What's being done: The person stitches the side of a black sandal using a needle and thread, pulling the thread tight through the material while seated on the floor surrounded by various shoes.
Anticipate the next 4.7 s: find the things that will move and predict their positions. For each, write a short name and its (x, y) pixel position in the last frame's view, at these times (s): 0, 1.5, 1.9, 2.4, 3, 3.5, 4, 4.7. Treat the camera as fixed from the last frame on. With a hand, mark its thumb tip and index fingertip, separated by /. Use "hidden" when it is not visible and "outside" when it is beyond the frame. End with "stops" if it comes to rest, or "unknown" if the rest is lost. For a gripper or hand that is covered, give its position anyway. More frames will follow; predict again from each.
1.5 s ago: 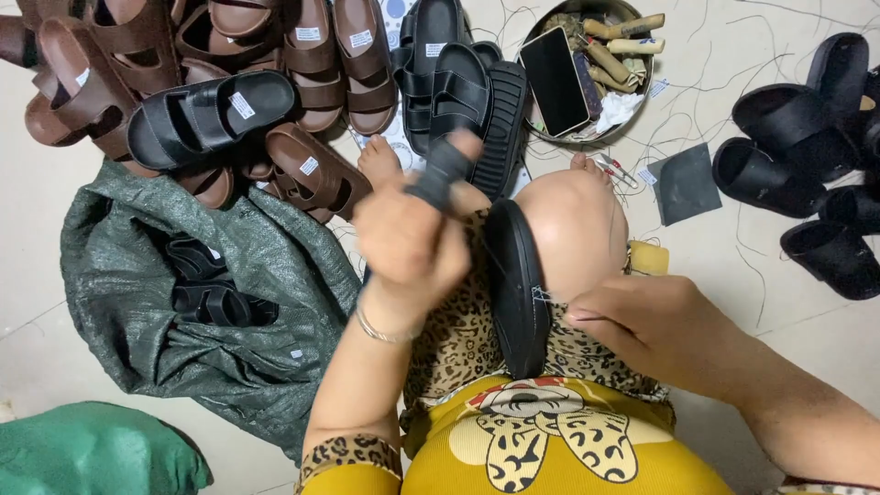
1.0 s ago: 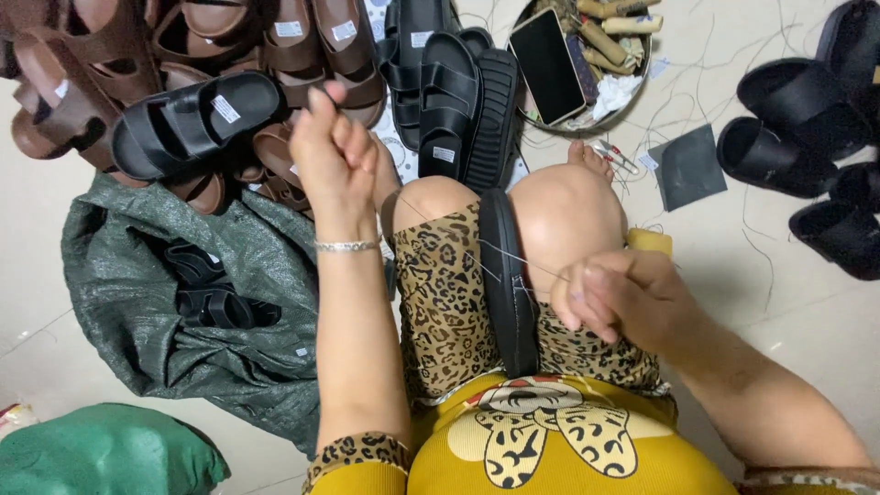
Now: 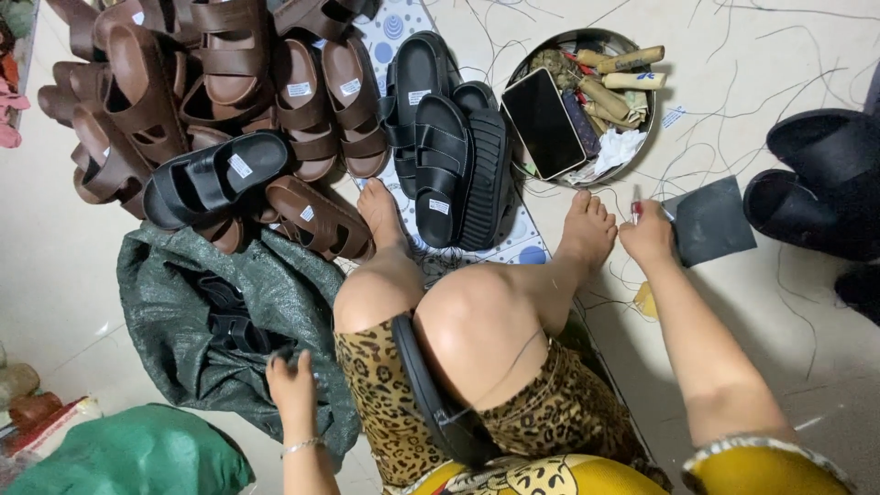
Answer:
black sandal with white stitching: (437, 392) (437, 392) (437, 392) (462, 398) (459, 410) (461, 409) (452, 416) (409, 381)
red-handled thread snips: (637, 206) (491, 433) (496, 383) (496, 376) (468, 450) (455, 452) hidden hidden
left hand: (307, 351)/(290, 353) outside outside/(450, 478) (459, 474)/(414, 424) (469, 472)/(420, 430) (468, 449)/(420, 419) (420, 401)/(393, 328) (442, 475)/(422, 479)
right hand: (628, 221)/(638, 207) (473, 408)/(487, 392) (509, 379)/(519, 349) (516, 373)/(526, 341) (488, 430)/(496, 420) (480, 436)/(494, 429) (648, 277)/(671, 269) (646, 308)/(646, 287)

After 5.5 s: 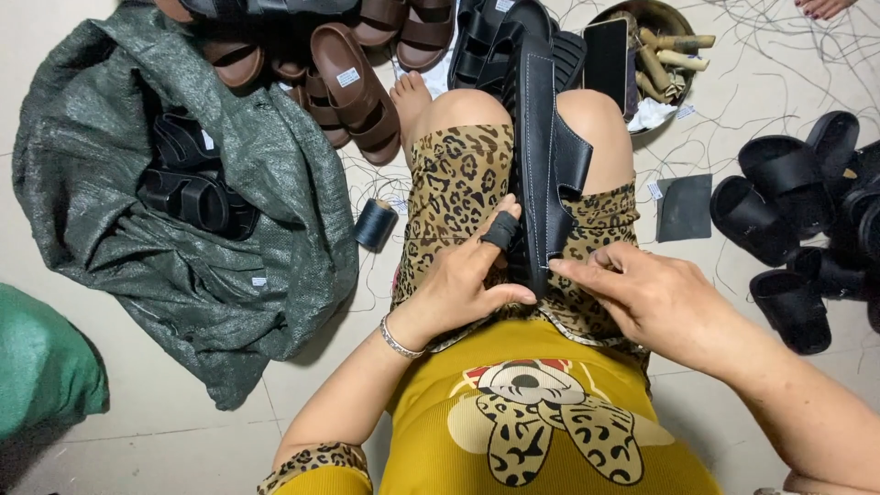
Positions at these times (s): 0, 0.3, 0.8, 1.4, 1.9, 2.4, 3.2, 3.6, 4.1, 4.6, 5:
black sandal with white stitching: (545, 162) (546, 157) (552, 152) (547, 136) (554, 163) stops
wooden-handled stitching awl: (594, 271) (594, 268) (609, 272) (606, 286) (602, 304) (572, 293) stops
left hand: (535, 302)/(513, 207) (540, 302)/(518, 204) (558, 298)/(528, 210) (554, 276)/(528, 203) (540, 434)/(503, 421) (399, 297)/(423, 290) (343, 196)/(347, 192) (414, 203)/(396, 205) (381, 297)/(394, 294) (248, 239)/(204, 215) (437, 373)/(440, 350)
right hand: (609, 294)/(557, 265) (614, 296)/(565, 268) (636, 303)/(574, 267) (580, 280)/(568, 264) (494, 367)/(477, 285) (624, 288)/(601, 284) (484, 327)/(467, 310) (465, 309)/(449, 292) (395, 330)/(382, 293) (573, 300)/(571, 293) (520, 312)/(511, 316)

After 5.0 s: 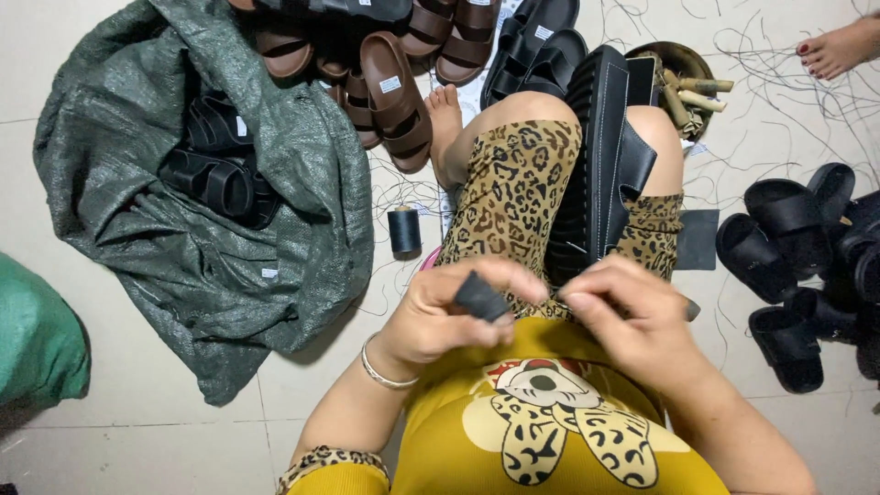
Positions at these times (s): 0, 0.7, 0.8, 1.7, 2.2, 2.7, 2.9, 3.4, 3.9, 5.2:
black sandal with white stitching: (602, 165) (602, 165) (602, 165) (602, 165) (602, 165) (602, 165) (602, 165) (608, 158) (602, 141) (611, 155)
wooden-handled stitching awl: (635, 283) (620, 279) (651, 292) (825, 363) (777, 345) (705, 309) (672, 293) (634, 269) (640, 262) (599, 252)
left hand: (507, 332)/(516, 306) (559, 269)/(567, 256) (546, 261)/(541, 265) (421, 234)/(416, 208) (392, 230)/(385, 206) (408, 198)/(391, 160) (586, 274)/(571, 199) (584, 291)/(577, 196) (603, 274)/(575, 205) (554, 273)/(562, 273)
right hand: (572, 293)/(562, 296) (635, 307)/(614, 265) (677, 315)/(657, 272) (849, 325)/(814, 338) (762, 322)/(748, 325) (815, 319)/(812, 287) (673, 307)/(653, 268) (637, 289)/(602, 260) (655, 274)/(610, 248) (608, 270)/(601, 241)

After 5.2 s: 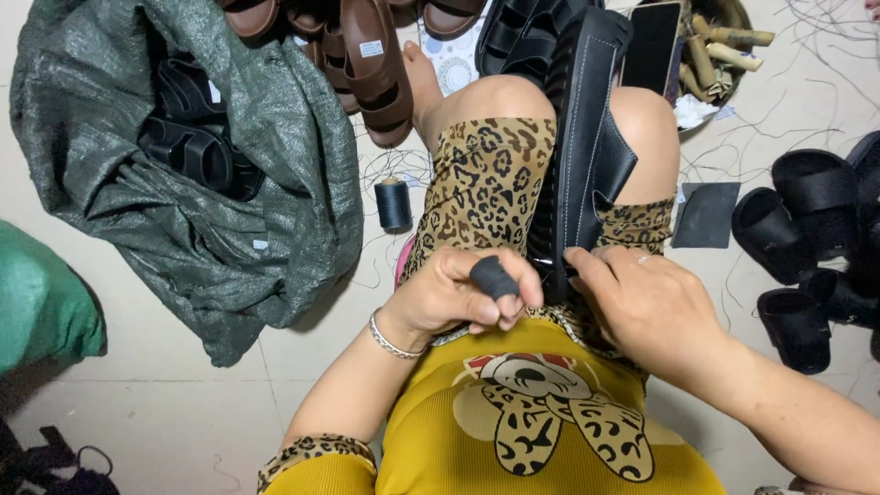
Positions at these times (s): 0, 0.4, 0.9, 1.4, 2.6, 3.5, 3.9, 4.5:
wooden-handled stitching awl: (572, 267) (577, 277) (649, 303) (678, 365) (654, 319) (625, 300) (616, 312) (812, 283)
left hand: (499, 315)/(511, 313) (551, 282)/(547, 241) (484, 240)/(466, 200) (474, 241)/(469, 207) (491, 251)/(491, 238) (551, 305)/(537, 315) (550, 341)/(541, 354) (376, 209)/(368, 198)
right hand: (581, 286)/(576, 253) (586, 289)/(578, 264) (639, 313)/(636, 323) (637, 375)/(636, 388) (652, 331)/(627, 290) (590, 286)/(591, 298) (573, 312)/(548, 290) (785, 244)/(785, 230)

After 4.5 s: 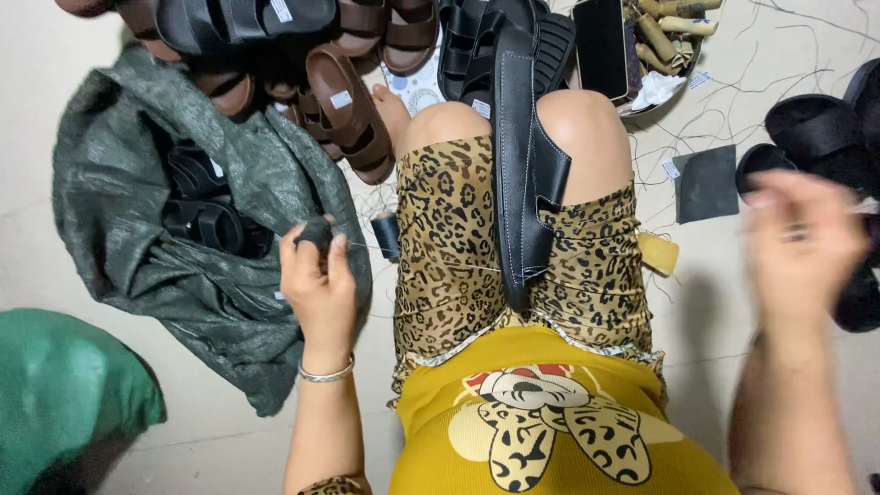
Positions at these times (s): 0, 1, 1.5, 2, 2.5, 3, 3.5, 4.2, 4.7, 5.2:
wooden-handled stitching awl: (796, 231) (628, 230) (579, 274) (581, 268) (533, 264) (542, 259) (549, 263) (579, 316) (563, 251) (586, 241)
left hand: (344, 241)/(336, 233) (474, 370)/(448, 390) (474, 280)/(456, 216) (531, 299)/(499, 212) (473, 281)/(466, 229) (486, 312)/(469, 315) (504, 279)/(505, 259) (447, 258)/(446, 229) (466, 270)/(468, 251) (394, 251)/(404, 238)
right hand: (760, 197)/(757, 182) (609, 222)/(608, 267) (581, 295)/(553, 255) (596, 281)/(547, 261) (530, 271)/(524, 244) (542, 274)/(535, 243) (582, 283)/(558, 251) (547, 325)/(554, 332) (563, 261)/(557, 253) (784, 141)/(803, 123)

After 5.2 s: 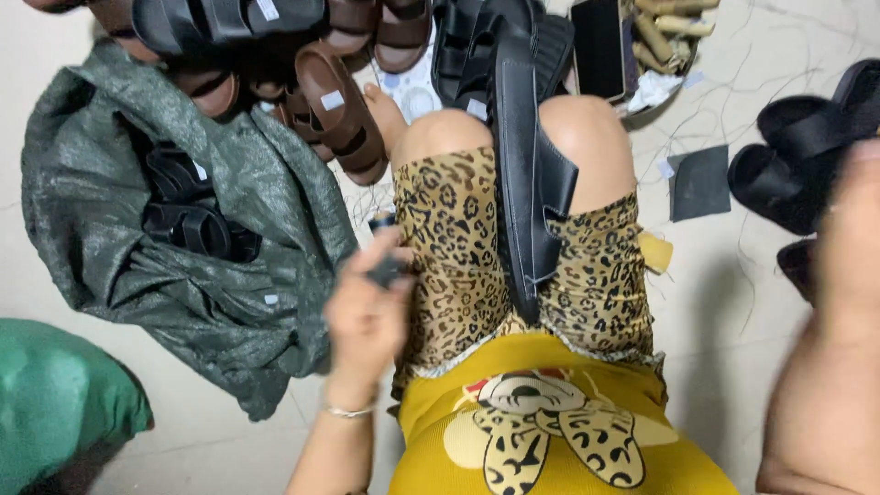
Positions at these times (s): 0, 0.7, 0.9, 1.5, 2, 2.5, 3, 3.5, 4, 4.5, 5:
black sandal with white stitching: (531, 179) (531, 179) (531, 179) (524, 168) (516, 165) (533, 181) stops
wooden-handled stitching awl: (592, 260) (633, 246) (754, 188) (582, 270) (561, 273) (539, 275) (635, 294) (614, 283) (569, 259) (848, 205) (612, 285)
left hand: (398, 275)/(407, 261) (507, 340)/(478, 364) (400, 304)/(403, 292) (523, 310)/(491, 220) (525, 300)/(485, 220) (504, 285)/(507, 279) (446, 262)/(436, 232) (439, 264)/(434, 238) (463, 272)/(472, 261) (416, 276)/(420, 245) (518, 305)/(477, 307)
right hand: (789, 160)/(808, 143) (609, 237)/(622, 287) (709, 195)/(714, 153) (595, 295)/(546, 271) (536, 273)/(537, 268) (552, 285)/(541, 261) (608, 315)/(608, 331) (577, 301)/(565, 309) (564, 261)/(558, 266) (787, 175)/(792, 155) (593, 301)/(567, 308)

